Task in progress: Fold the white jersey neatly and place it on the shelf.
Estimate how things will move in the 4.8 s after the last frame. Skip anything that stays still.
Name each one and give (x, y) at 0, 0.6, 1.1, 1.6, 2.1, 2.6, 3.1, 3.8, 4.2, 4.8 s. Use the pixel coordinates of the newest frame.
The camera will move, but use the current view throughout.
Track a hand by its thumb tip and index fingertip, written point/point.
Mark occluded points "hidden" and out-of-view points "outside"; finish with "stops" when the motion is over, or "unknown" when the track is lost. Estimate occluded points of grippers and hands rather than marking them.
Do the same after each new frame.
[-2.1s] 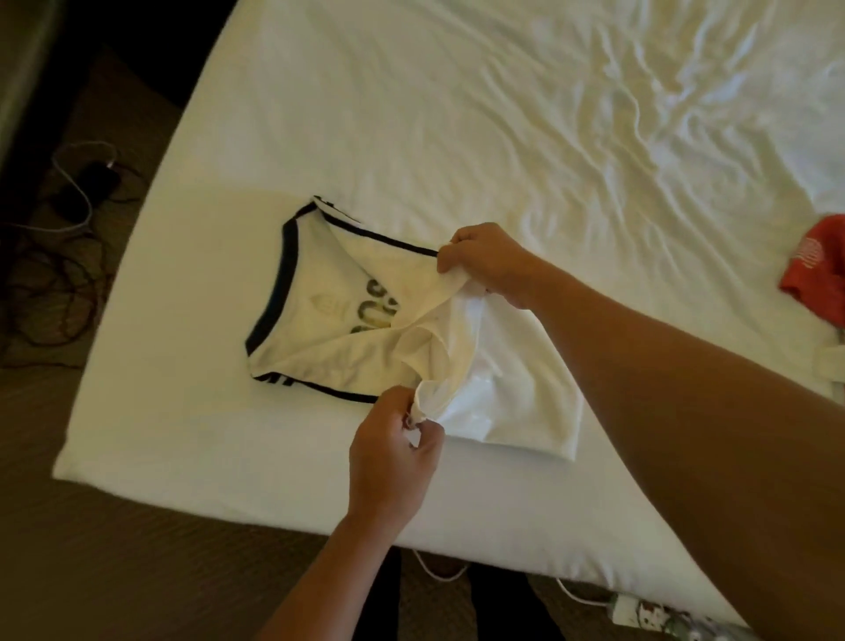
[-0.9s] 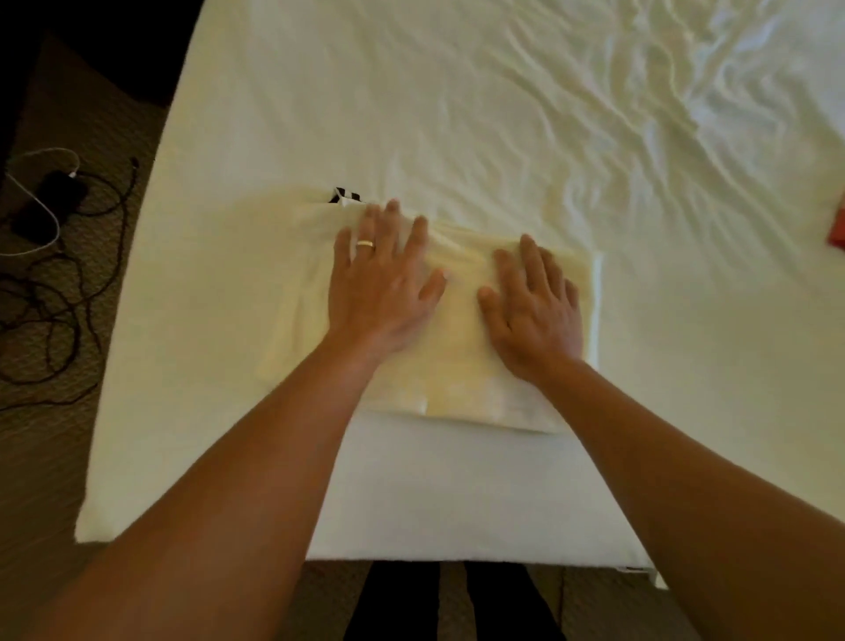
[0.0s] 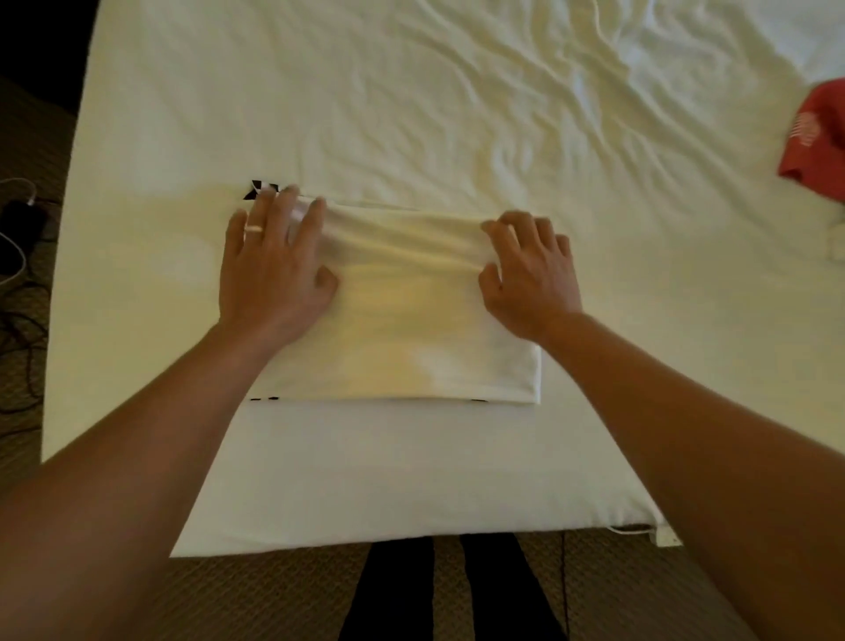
white jersey with navy trim: (393, 301) (397, 287) (431, 162) (424, 350) (428, 359) (437, 360) (419, 350) hidden hidden hidden
left hand: (323, 272)/(313, 209) (302, 198)/(288, 213) (292, 201)/(288, 201) (395, 454)/(363, 436) (332, 290)/(288, 262) (342, 340)/(319, 364) (272, 336)/(274, 336) unknown
right hand: (491, 266)/(491, 228) (507, 209)/(519, 220) (587, 195)/(592, 204) (529, 419)/(535, 414) (496, 336)/(503, 283) (544, 345)/(548, 343) (546, 304)/(554, 290) unknown

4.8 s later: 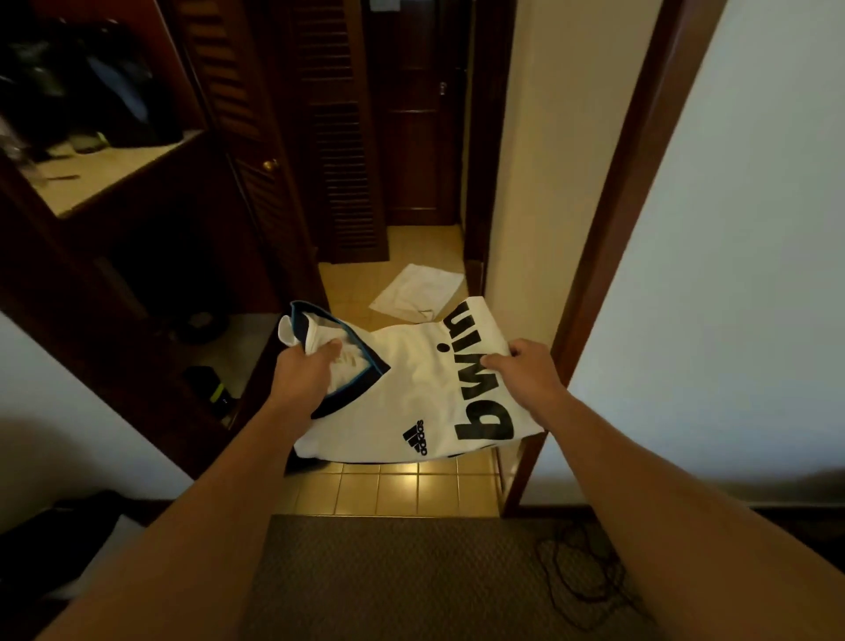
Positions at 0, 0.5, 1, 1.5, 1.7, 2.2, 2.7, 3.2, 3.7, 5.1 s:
white jersey with navy trim: (409, 390) (390, 280) (391, 209) (388, 173) (381, 162) (360, 145) (335, 137) (294, 129) (251, 129) (208, 241)
left hand: (334, 341)/(329, 343) (337, 243)/(331, 248) (356, 173)/(349, 179) (353, 148)/(344, 156) (349, 141)/(341, 148) (333, 128)/(328, 131) (305, 124)/(300, 130) (261, 115)/(249, 126) (219, 118)/(217, 129) (188, 243)/(182, 241)
right hand: (482, 359)/(489, 354) (443, 260)/(448, 261) (436, 198)/(440, 201) (423, 159)/(427, 162) (414, 149)/(418, 150) (387, 131)/(391, 132) (357, 124)/(359, 126) (309, 115)/(311, 116) (261, 116)/(260, 118) (217, 224)/(212, 224)

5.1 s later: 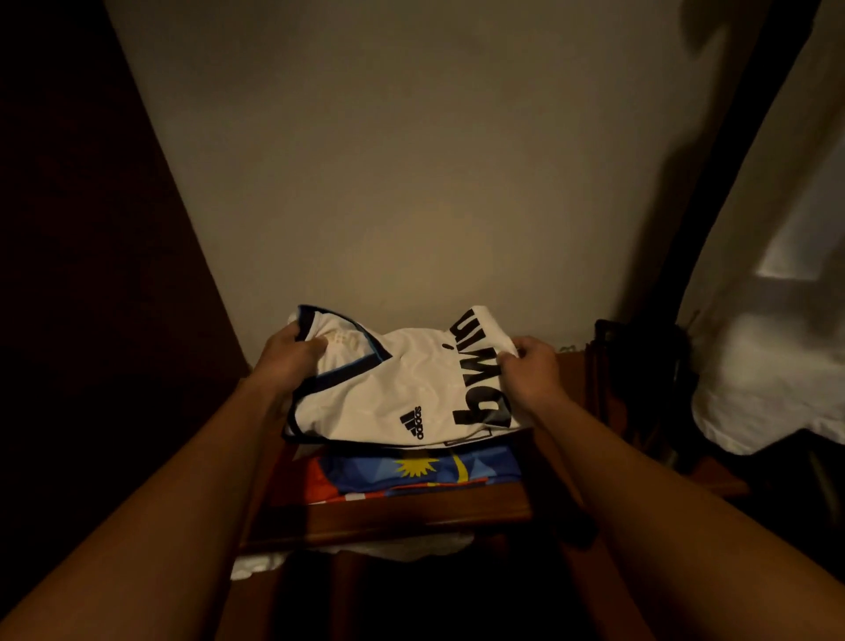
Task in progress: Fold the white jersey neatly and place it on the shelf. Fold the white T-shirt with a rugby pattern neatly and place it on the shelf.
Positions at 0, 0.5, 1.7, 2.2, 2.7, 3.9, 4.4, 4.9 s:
white jersey with navy trim: (404, 383) (398, 424) (386, 418) (386, 418) (386, 418) hidden hidden hidden
left hand: (326, 346)/(329, 329) (318, 429)/(316, 416) (374, 427)/(349, 390) (311, 359)/(275, 362) unknown
right hand: (507, 358)/(500, 345) (496, 413)/(499, 393) (454, 422)/(465, 388) (480, 330)/(514, 353) unknown

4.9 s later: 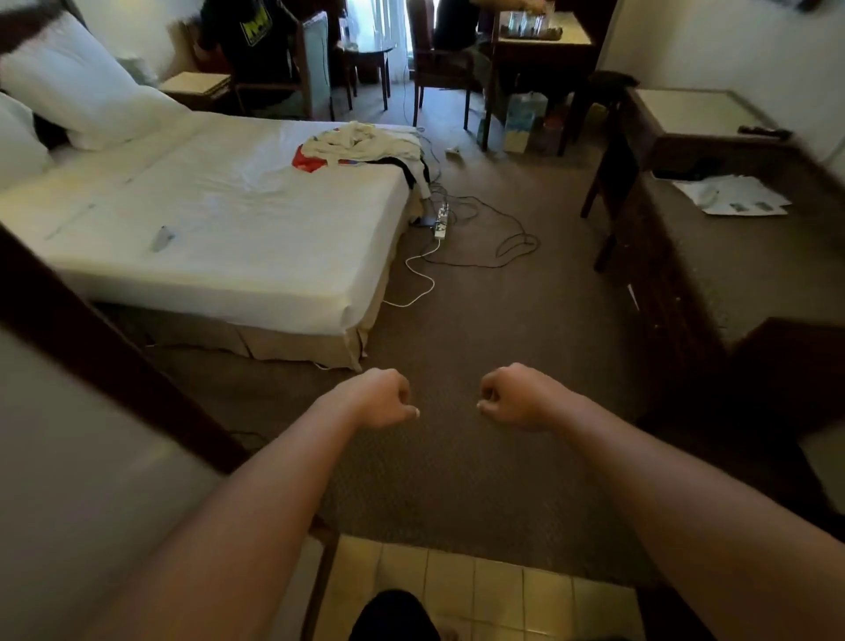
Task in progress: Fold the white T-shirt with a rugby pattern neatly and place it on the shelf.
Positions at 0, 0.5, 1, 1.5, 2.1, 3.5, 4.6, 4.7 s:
white T-shirt with rugby print: (366, 144) (366, 144) (366, 144) (366, 144) (366, 144) (350, 103) (281, 46) (274, 65)
left hand: (419, 412)/(406, 409) (430, 254)/(426, 259) (428, 178)/(419, 184) (414, 134)/(407, 140) (367, 95)/(361, 100) (318, 93)/(316, 97) (253, 10)/(253, 3) (252, 9)/(251, 5)
right hand: (478, 405)/(485, 409) (478, 256)/(480, 260) (474, 171)/(478, 175) (446, 124)/(450, 126) (395, 92)/(400, 91) (314, 78)/(316, 81) (287, 72)/(271, 76) (278, 67)/(263, 70)

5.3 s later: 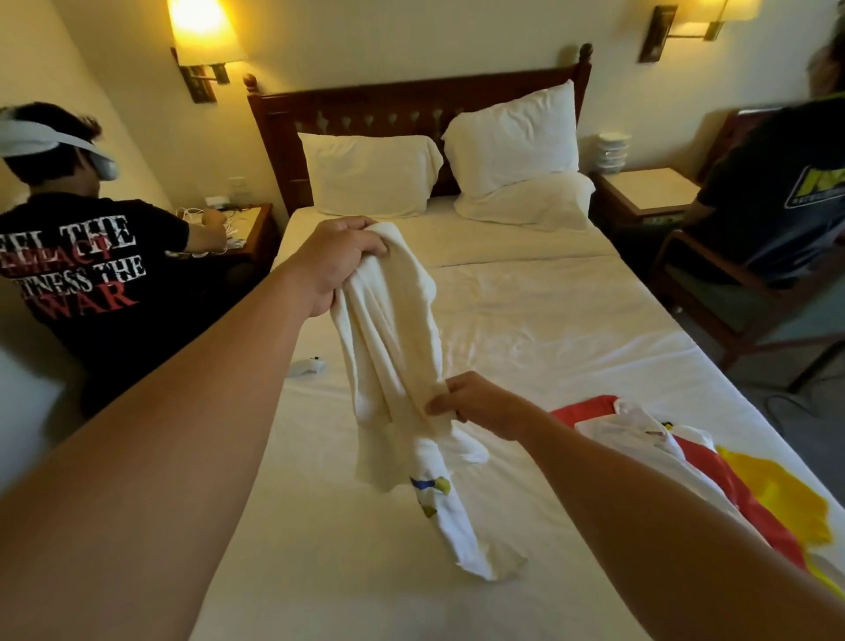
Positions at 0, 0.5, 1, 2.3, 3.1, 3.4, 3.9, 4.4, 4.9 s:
white T-shirt with rugby print: (403, 390) (427, 417) (460, 395) (424, 420) (377, 242) (393, 383) (401, 490) (391, 498) (406, 493)
left hand: (384, 252)/(396, 240) (360, 368)/(356, 340) (421, 296)/(400, 313) (311, 366)/(291, 368) (263, 181)/(266, 186) (284, 437)/(279, 447) outside/(371, 610) (446, 626)/(450, 601) (496, 603)/(498, 598)
right hand: (432, 416)/(434, 416) (415, 307)/(414, 311) (473, 343)/(492, 346) (556, 337)/(553, 345) (518, 230)/(517, 235) (518, 405)/(514, 402) (548, 604)/(536, 577) (582, 601)/(574, 592) (573, 573)/(579, 581)

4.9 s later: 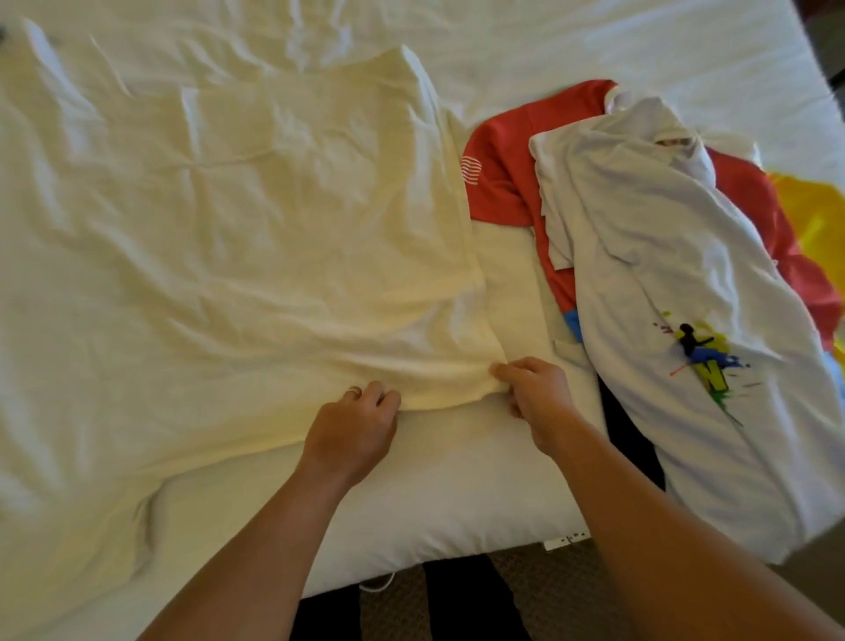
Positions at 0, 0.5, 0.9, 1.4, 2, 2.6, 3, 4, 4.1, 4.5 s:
white T-shirt with rugby print: (224, 278) (195, 295) (160, 304) (105, 330) (132, 338) (72, 313) (39, 296) (14, 303) (22, 301) (26, 322)
left hand: (374, 421)/(377, 414) (351, 447)/(342, 430) (32, 492)/(12, 487) outside outside outside outside outside outside outside
right hand: (493, 372)/(500, 382) (482, 407)/(489, 419) (160, 490)/(174, 525) (111, 523)/(126, 515) (149, 543)/(160, 549) outside outside outside outside outside

